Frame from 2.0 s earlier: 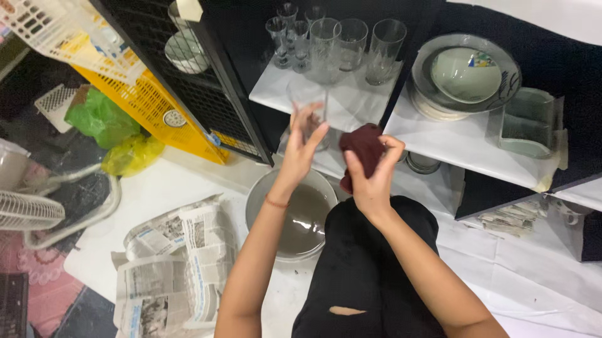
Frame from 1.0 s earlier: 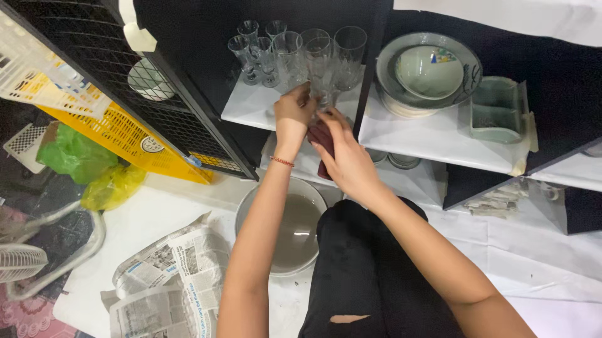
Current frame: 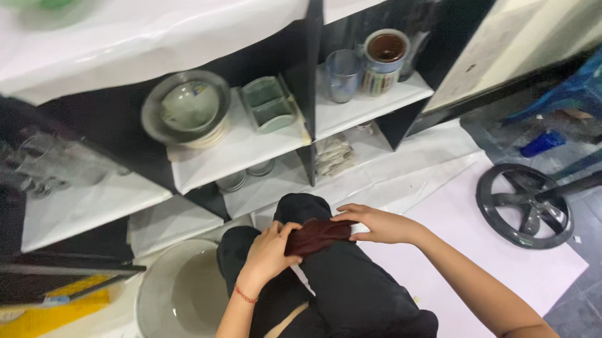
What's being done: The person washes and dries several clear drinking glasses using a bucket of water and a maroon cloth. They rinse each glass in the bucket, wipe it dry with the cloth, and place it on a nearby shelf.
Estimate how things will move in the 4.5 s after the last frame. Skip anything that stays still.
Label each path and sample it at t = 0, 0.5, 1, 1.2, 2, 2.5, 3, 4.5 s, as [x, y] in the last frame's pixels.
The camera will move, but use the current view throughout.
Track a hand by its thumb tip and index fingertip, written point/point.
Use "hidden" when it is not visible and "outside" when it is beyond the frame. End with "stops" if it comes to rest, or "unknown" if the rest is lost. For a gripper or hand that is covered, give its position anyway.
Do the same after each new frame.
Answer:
clear glass with blue pattern: [342, 76] [361, 65] [335, 152] [282, 212] [211, 281] [217, 295] [219, 288] [226, 277]
left hand: [299, 262]/[299, 227] [358, 109]/[348, 78] [356, 176]/[325, 129] [312, 241]/[278, 187] [232, 281]/[209, 282] [217, 287]/[216, 288] [229, 289]/[234, 291] [225, 279]/[215, 280]
right hand: [349, 239]/[330, 219] [362, 86]/[366, 67] [352, 175]/[352, 165] [291, 250]/[289, 235] [210, 279]/[208, 285] [218, 308]/[218, 310] [216, 291]/[212, 275] [226, 270]/[232, 266]

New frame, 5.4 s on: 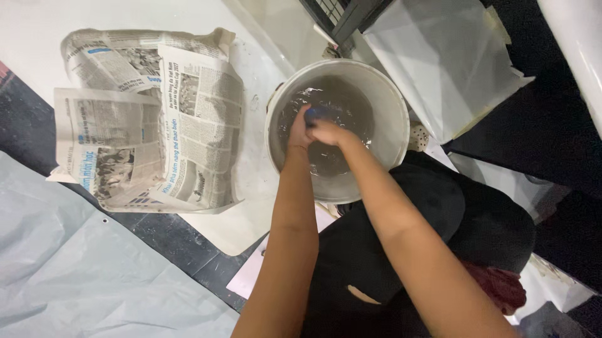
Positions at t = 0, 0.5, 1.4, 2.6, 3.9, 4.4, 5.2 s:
maroon cloth: [494, 286] [494, 286] [494, 286] hidden [437, 213] [382, 124] [353, 131]
clear glass with blue pattern: [319, 116] [316, 116] [339, 123] [335, 134] [363, 187] [357, 165] [335, 150]
left hand: [313, 90]/[324, 99] [307, 86]/[323, 90] [339, 105]/[325, 108] [338, 135]/[308, 125] [356, 167]/[398, 157] [360, 156]/[352, 144] [339, 132]/[337, 133]
right hand: [305, 132]/[311, 126] [306, 126]/[307, 120] [350, 99]/[339, 105] [372, 168]/[360, 148] outside [372, 186]/[357, 174] [347, 176]/[341, 167]

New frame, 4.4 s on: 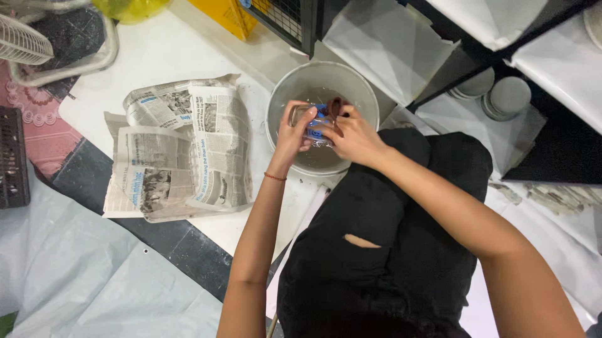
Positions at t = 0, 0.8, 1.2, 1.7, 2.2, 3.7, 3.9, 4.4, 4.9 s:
maroon cloth: [338, 109] [324, 127] [322, 135] [340, 106] [324, 130] [340, 103] [335, 83] [328, 88] [318, 146]
clear glass with blue pattern: [314, 123] [299, 119] [303, 117] [299, 126] [314, 120] [323, 91] [317, 97] [318, 104] hidden
left hand: [312, 112]/[308, 111] [298, 104]/[299, 109] [296, 114]/[295, 105] [273, 113]/[296, 109] [316, 120]/[308, 102] [326, 100]/[312, 83] [329, 115]/[304, 95] [326, 115]/[308, 97] [308, 143]/[308, 139]
right hand: [332, 140]/[316, 129] [317, 147]/[311, 139] [315, 137]/[301, 111] [385, 91]/[342, 64] [320, 120]/[317, 88] [338, 102]/[340, 71] [336, 105]/[324, 88] [333, 107]/[321, 96] [318, 136]/[306, 119]

